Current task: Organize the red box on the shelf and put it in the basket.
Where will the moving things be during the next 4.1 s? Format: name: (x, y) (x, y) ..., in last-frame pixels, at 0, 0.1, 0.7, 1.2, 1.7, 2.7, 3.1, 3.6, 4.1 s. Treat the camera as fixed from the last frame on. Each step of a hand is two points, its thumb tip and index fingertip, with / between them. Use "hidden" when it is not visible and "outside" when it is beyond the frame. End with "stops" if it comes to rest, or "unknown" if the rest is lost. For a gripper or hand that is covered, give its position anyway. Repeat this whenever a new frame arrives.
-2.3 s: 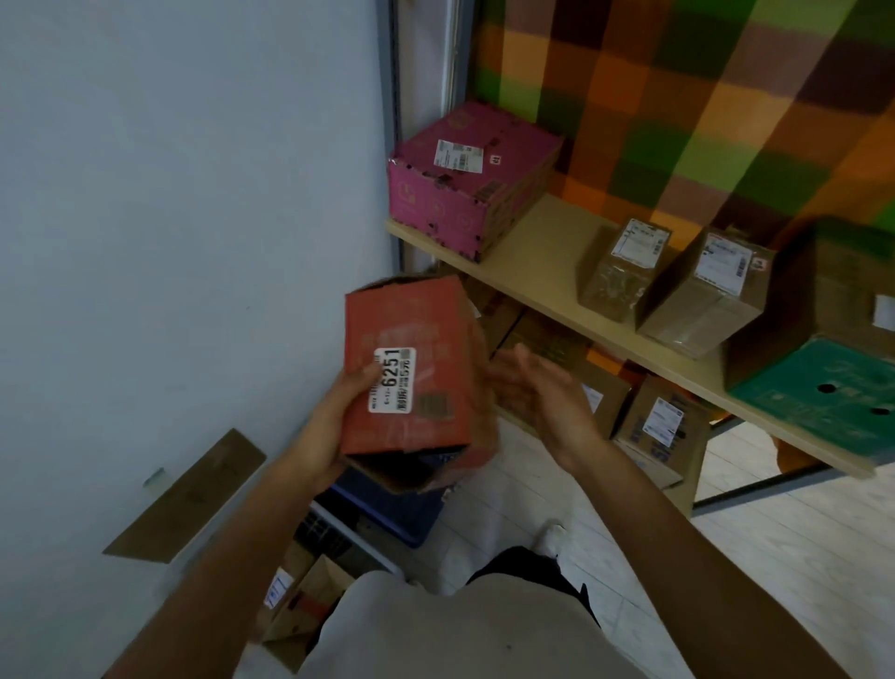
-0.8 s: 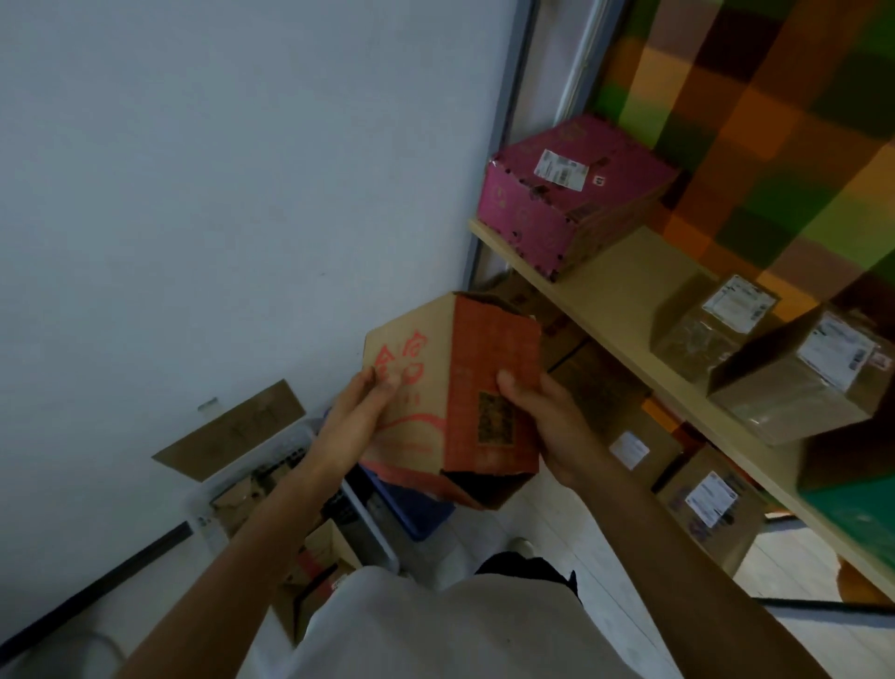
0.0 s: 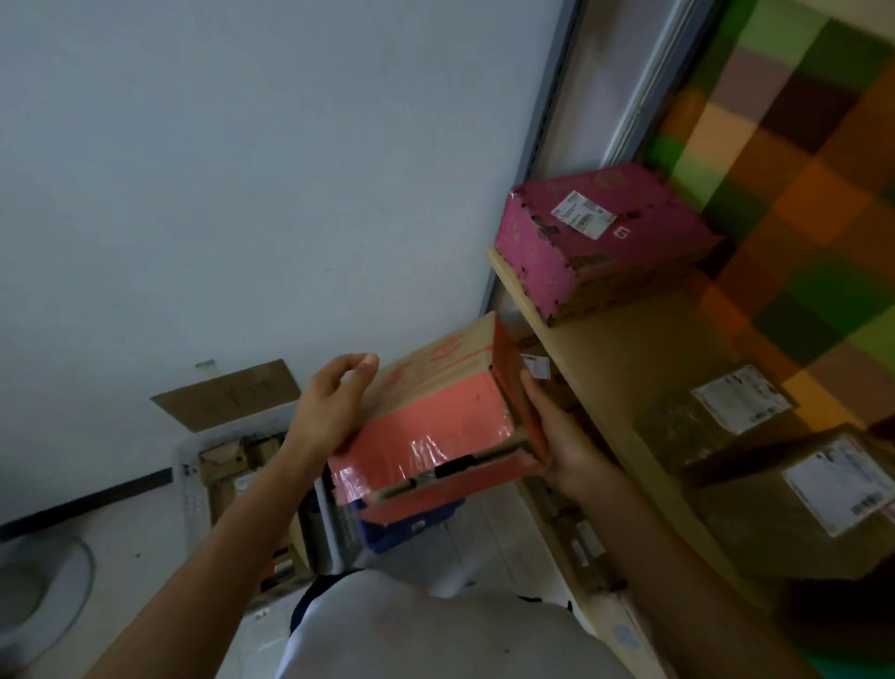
red and brown cardboard box: (436, 420) (444, 417) (438, 373) (434, 385) (415, 429) (186, 522) (224, 494) (239, 494) (230, 481)
left hand: (371, 351)/(377, 352) (376, 366)/(375, 369) (423, 356)/(418, 352) (386, 351)/(352, 343) (333, 420)/(359, 435) (112, 546)/(99, 536) (189, 516)/(164, 513) (214, 518)/(198, 511) (213, 496)/(199, 498)
right hand: (516, 370)/(489, 384) (517, 363)/(499, 372) (508, 356)/(507, 349) (482, 374)/(486, 350) (464, 386)/(460, 385) (219, 527)/(239, 491) (246, 490)/(247, 470) (265, 486)/(271, 470) (252, 466)/(275, 461)

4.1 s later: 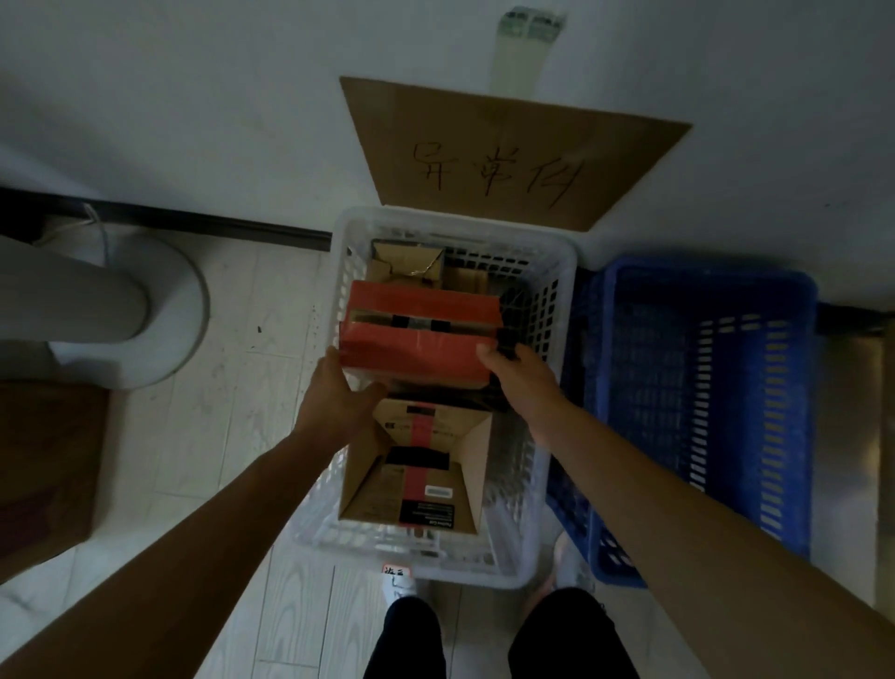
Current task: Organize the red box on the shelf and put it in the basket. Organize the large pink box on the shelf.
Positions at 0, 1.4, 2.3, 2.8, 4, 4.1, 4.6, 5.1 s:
red and brown cardboard box: (420, 336) (480, 405) stops

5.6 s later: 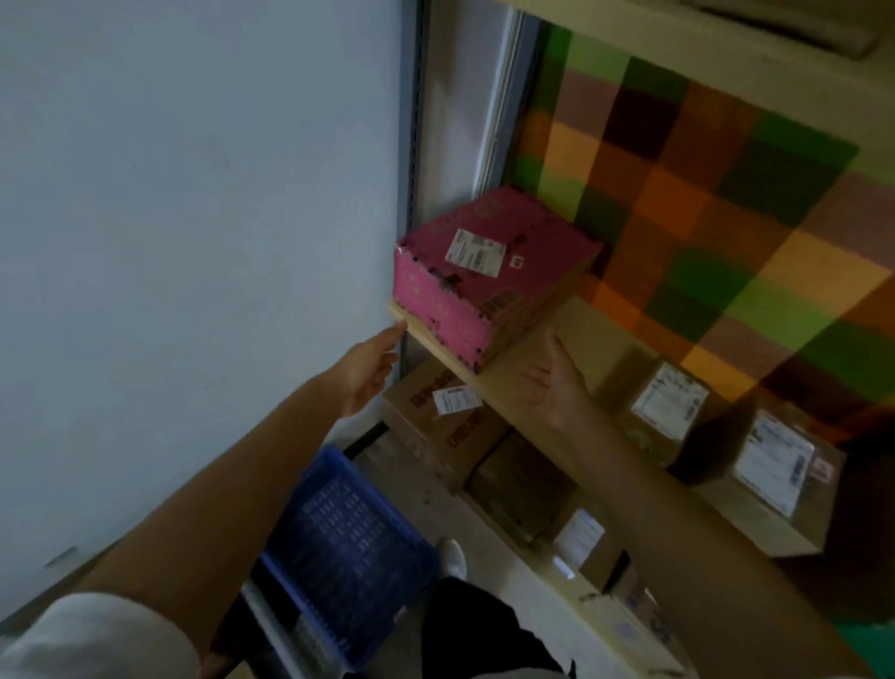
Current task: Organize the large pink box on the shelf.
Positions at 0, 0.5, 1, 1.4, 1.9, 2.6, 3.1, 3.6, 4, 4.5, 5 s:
large pink box: (494, 273) (485, 273) (460, 300) (416, 335) (379, 393) (374, 471) (359, 453) (363, 409) (367, 419) (382, 490) (361, 436)
left hand: (409, 320)/(409, 344) (466, 287)/(441, 293) (432, 309)/(411, 318) (350, 356)/(352, 353) (270, 424)/(285, 417) (209, 425)/(217, 439) (163, 426)/(217, 429) (222, 435)/(220, 437) (108, 426)/(215, 430) (245, 454)/(252, 476) (28, 432)/(161, 411)
right hand: (542, 325)/(528, 359) (487, 276)/(495, 309) (449, 330)/(465, 347) (534, 285)/(554, 306) (447, 363)/(462, 350) (507, 366)/(469, 397) (479, 408)/(467, 429) (455, 417)/(466, 405) (568, 382)/(513, 411) (499, 436)/(488, 460) (604, 385)/(530, 389)

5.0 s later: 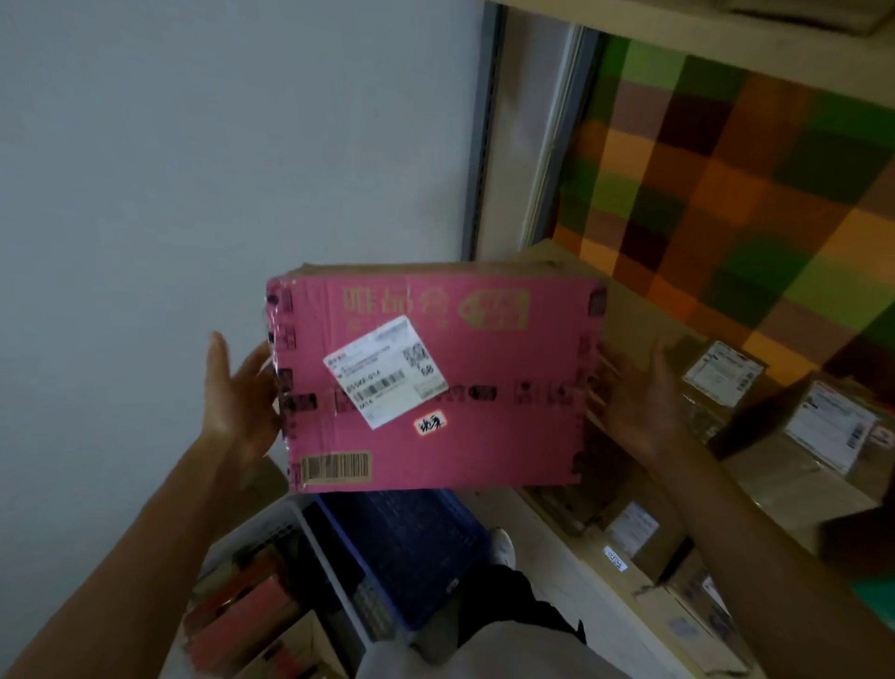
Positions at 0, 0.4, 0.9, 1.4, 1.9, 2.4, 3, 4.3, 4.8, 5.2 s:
large pink box: (436, 378) (445, 375) (435, 373) (436, 391) (450, 415) (442, 428) (430, 425) (387, 427) (384, 396) (412, 431)
left hand: (215, 335)/(292, 339) (340, 367)/(333, 368) (353, 379)/(332, 362) (252, 339)/(322, 350) (285, 348)/(336, 377) (331, 392)/(335, 400) (328, 406)/(326, 405) (344, 400)/(362, 410) (284, 362)/(308, 371) (282, 393)/(306, 401)
right hand: (653, 334)/(585, 340) (533, 373)/(535, 361) (530, 358)/(538, 342) (561, 327)/(546, 313) (559, 364)/(557, 370) (545, 397)/(534, 399) (524, 392)/(530, 369) (473, 373)/(462, 392) (511, 411)/(494, 413) (510, 418)/(520, 419)

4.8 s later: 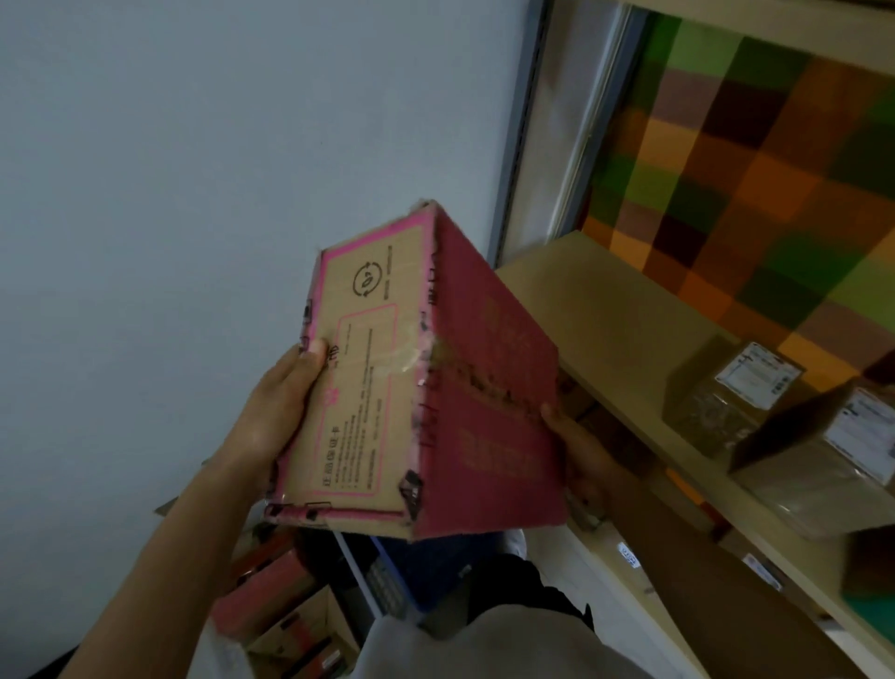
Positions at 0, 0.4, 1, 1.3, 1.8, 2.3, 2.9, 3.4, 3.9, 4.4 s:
large pink box: (417, 381) (441, 417) (442, 423) (455, 423) (435, 412) (445, 386) (512, 376) (570, 303) (583, 249) (587, 236)
left hand: (325, 342)/(346, 352) (320, 373)/(340, 382) (321, 437)/(332, 442) (353, 415)/(354, 429) (404, 388)/(409, 389) (337, 370)/(327, 362) (431, 374)/(413, 371) (505, 312)/(498, 319) (538, 265)/(528, 273) (536, 247)/(536, 264)
right hand: (540, 402)/(521, 404) (538, 410)/(547, 411) (561, 363)/(535, 378) (505, 372)/(495, 376) (498, 355)/(480, 375) (552, 387)/(543, 383) (593, 341)/(604, 346) (591, 306)/(628, 276) (583, 291)/(599, 274) (585, 278)/(604, 263)

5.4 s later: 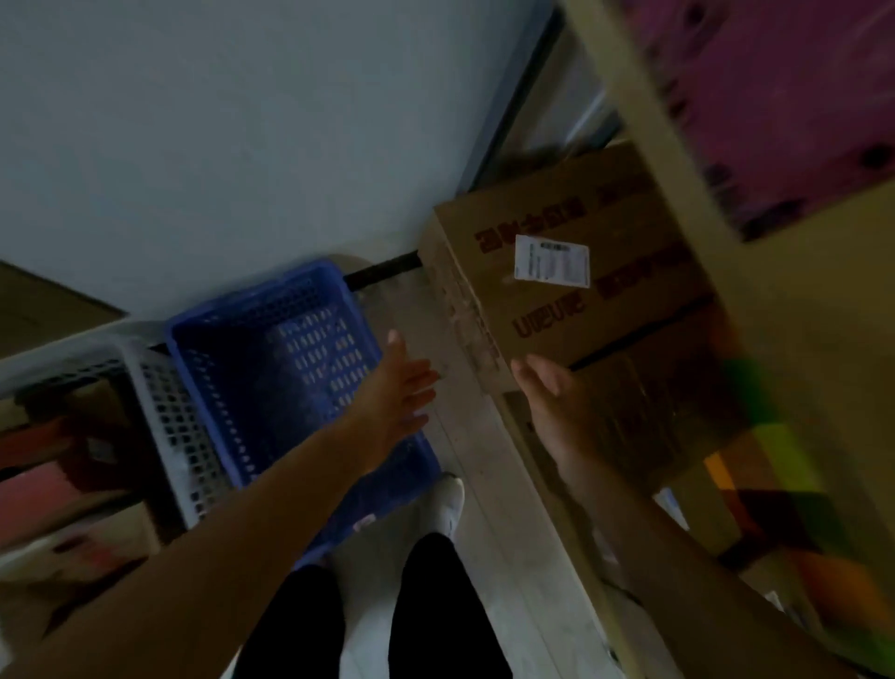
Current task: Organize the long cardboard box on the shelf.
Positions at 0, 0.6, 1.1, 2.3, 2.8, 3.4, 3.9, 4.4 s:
long cardboard box with red print: (562, 266) (533, 285) (489, 289) hidden hidden hidden hidden hidden
left hand: (400, 336)/(428, 365) (462, 346)/(475, 361) (407, 357)/(420, 378) unknown
right hand: (509, 359)/(521, 353) (475, 355)/(526, 311) (457, 375)/(493, 307) unknown

